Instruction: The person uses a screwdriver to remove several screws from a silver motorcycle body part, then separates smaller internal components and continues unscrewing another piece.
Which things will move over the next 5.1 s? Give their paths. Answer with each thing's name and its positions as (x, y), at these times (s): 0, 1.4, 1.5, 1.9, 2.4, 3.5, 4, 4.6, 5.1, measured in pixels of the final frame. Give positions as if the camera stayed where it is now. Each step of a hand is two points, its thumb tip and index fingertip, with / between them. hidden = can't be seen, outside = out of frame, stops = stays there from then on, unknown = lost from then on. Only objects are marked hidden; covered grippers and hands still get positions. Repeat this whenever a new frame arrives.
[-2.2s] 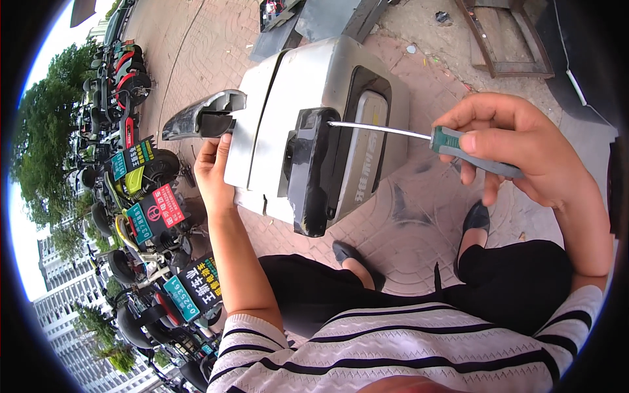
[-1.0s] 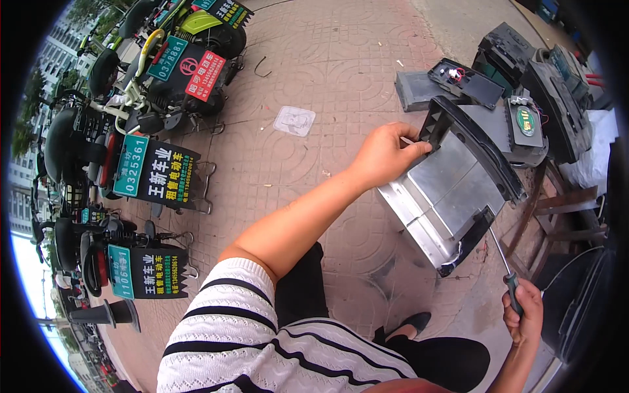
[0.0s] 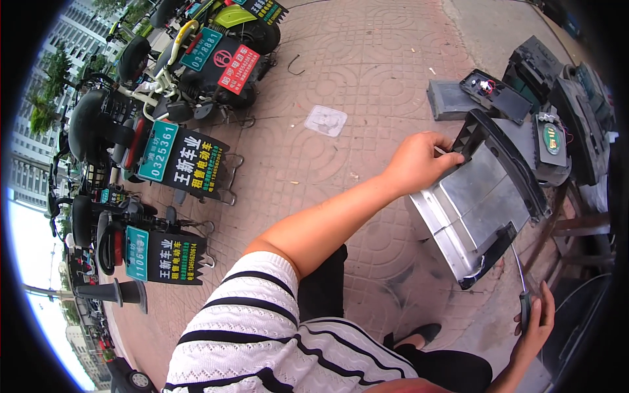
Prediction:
black L-shaped handle: (504, 153) (482, 151) (481, 152) (481, 151) (471, 144) stops
left hand: (460, 160)/(452, 154) (455, 158)/(444, 158) (454, 159)/(444, 158) (454, 159)/(444, 157) (450, 156)/(439, 155) stops
right hand: (540, 301)/(544, 284) (521, 308)/(517, 291) (517, 308)/(514, 291) (512, 308)/(522, 288) (524, 308)/(520, 290) (514, 309)/(523, 292) (520, 318)/(532, 292) (511, 310)/(518, 289) (521, 305)/(516, 295)

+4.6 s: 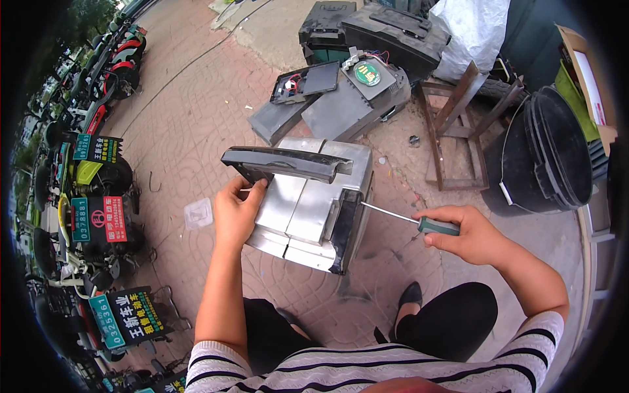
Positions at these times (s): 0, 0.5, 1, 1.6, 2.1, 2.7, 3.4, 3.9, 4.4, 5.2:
green-handled screwdriver: (420, 223) (421, 223) (419, 217) (420, 221) (416, 223) (418, 228) (423, 221) (422, 223) (426, 216) (436, 208)
black L-shaped handle: (278, 161) (278, 157) (273, 158) (270, 161) (270, 161) (275, 161) (281, 156) (292, 152) (294, 149) (298, 136)
left hand: (262, 182)/(256, 192) (262, 181)/(258, 188) (262, 181)/(258, 192) (260, 181)/(256, 190) (260, 182)/(256, 191) (262, 183)/(257, 193) (265, 181)/(262, 185) (269, 182)/(263, 183) (271, 182)/(264, 180) (273, 178)/(268, 174)
right hand: (426, 239)/(416, 219) (432, 227)/(423, 222) (430, 229)/(424, 212) (440, 216)/(420, 219) (430, 238)/(417, 213) (426, 242)/(416, 233) (442, 228)/(430, 216) (429, 241)/(424, 225) (441, 229)/(438, 213) (459, 216)/(451, 200)

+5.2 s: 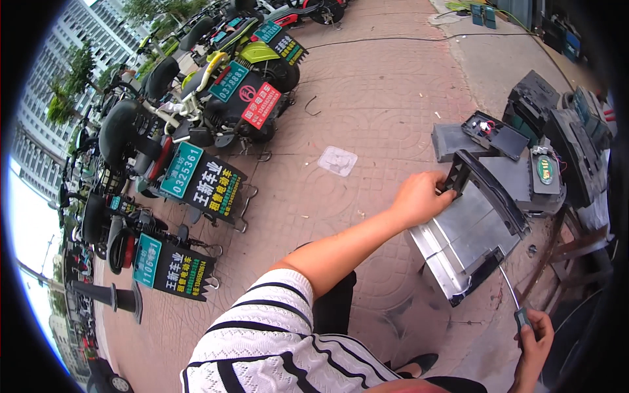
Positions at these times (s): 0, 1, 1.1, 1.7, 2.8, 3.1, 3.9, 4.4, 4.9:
right hand: (525, 328)/(530, 314) (517, 321)/(520, 311) (517, 322)/(518, 314) (513, 322)/(525, 307) (515, 320)/(509, 316) (513, 322)/(519, 307) (512, 321)/(520, 307) (521, 322)/(522, 311) (515, 322)/(516, 311)

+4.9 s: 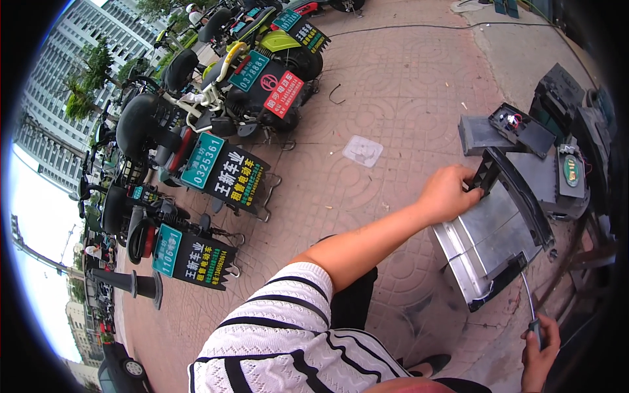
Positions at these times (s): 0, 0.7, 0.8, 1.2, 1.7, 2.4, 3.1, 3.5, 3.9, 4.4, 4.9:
black L-shaped handle: (516, 185) (515, 182) (515, 182) (515, 182) (514, 181) (514, 179) (515, 182) (509, 181) (511, 180) (512, 185) (497, 176)

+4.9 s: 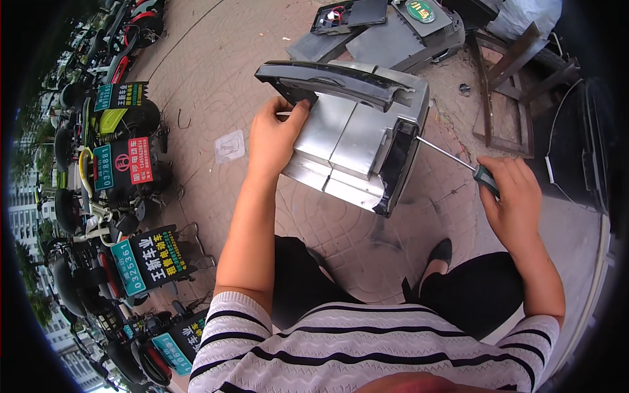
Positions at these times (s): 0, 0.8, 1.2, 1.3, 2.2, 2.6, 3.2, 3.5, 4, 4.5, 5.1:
green-handled screwdriver: (476, 171) (480, 171) (477, 211) (486, 209) (511, 178) (508, 199) (517, 187) (520, 182) (524, 172) (524, 186) (503, 198)
silver battery case: (352, 140) (352, 140) (418, 159) (428, 162) (432, 166) (435, 162) (432, 162) (432, 160) (440, 156) (443, 163) (433, 158)
black L-shaped handle: (322, 79) (345, 100) (424, 143) (439, 162) (468, 159) (401, 39) (320, 118) (289, 104) stops
black handle bracket: (397, 164) (397, 164) (460, 223) (471, 227) (484, 235) (488, 225) (496, 233) (498, 229) (506, 227) (501, 236) (484, 216)
left hand: (306, 104)/(296, 113) (324, 113)/(321, 105) (372, 134)/(376, 110) (379, 141)/(396, 117) (419, 152)/(419, 123) (316, 50)/(341, 60) (298, 125)/(303, 139) (280, 122)/(289, 130) (240, 152)/(242, 152) (275, 130)/(277, 130) (382, 145)/(389, 126)
right hand: (488, 185)/(485, 160) (452, 179)/(455, 165) (450, 203)/(464, 171) (469, 202)/(478, 172) (492, 205)/(497, 187) (494, 199)/(497, 187) (507, 192)/(509, 185) (512, 189)/(515, 182) (523, 185)/(514, 178) (520, 194)/(520, 186) (487, 194)/(488, 196)

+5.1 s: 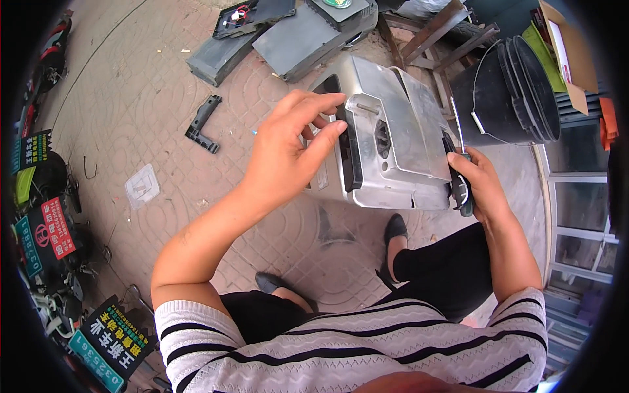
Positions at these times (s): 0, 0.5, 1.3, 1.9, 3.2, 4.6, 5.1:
green-handled screwdriver: (464, 153) (455, 148) (468, 133) (498, 79) (361, 118) (300, 18) (291, 148)
silver battery case: (378, 136) (362, 134) (314, 122) (317, 126) stops
black handle bracket: (455, 175) (441, 165) (460, 157) (474, 82) (299, 115) hidden hidden
long thin metal rod: hidden hidden (392, 111) (365, 67) (318, 35) (216, 55) (212, 98)
left hand: (342, 128)/(345, 105) (336, 132)/(319, 102) (306, 147)/(269, 101) (294, 121)/(288, 66) (252, 104)/(268, 77) (183, 91)/(213, 78) (188, 94)/(210, 90)
right hand: (450, 154)/(446, 157) (438, 147)/(428, 151) (453, 139)/(447, 136) (466, 110)/(476, 50) (333, 141)/(307, 82) (263, 36)/(268, 34) (279, 159)/(250, 113)

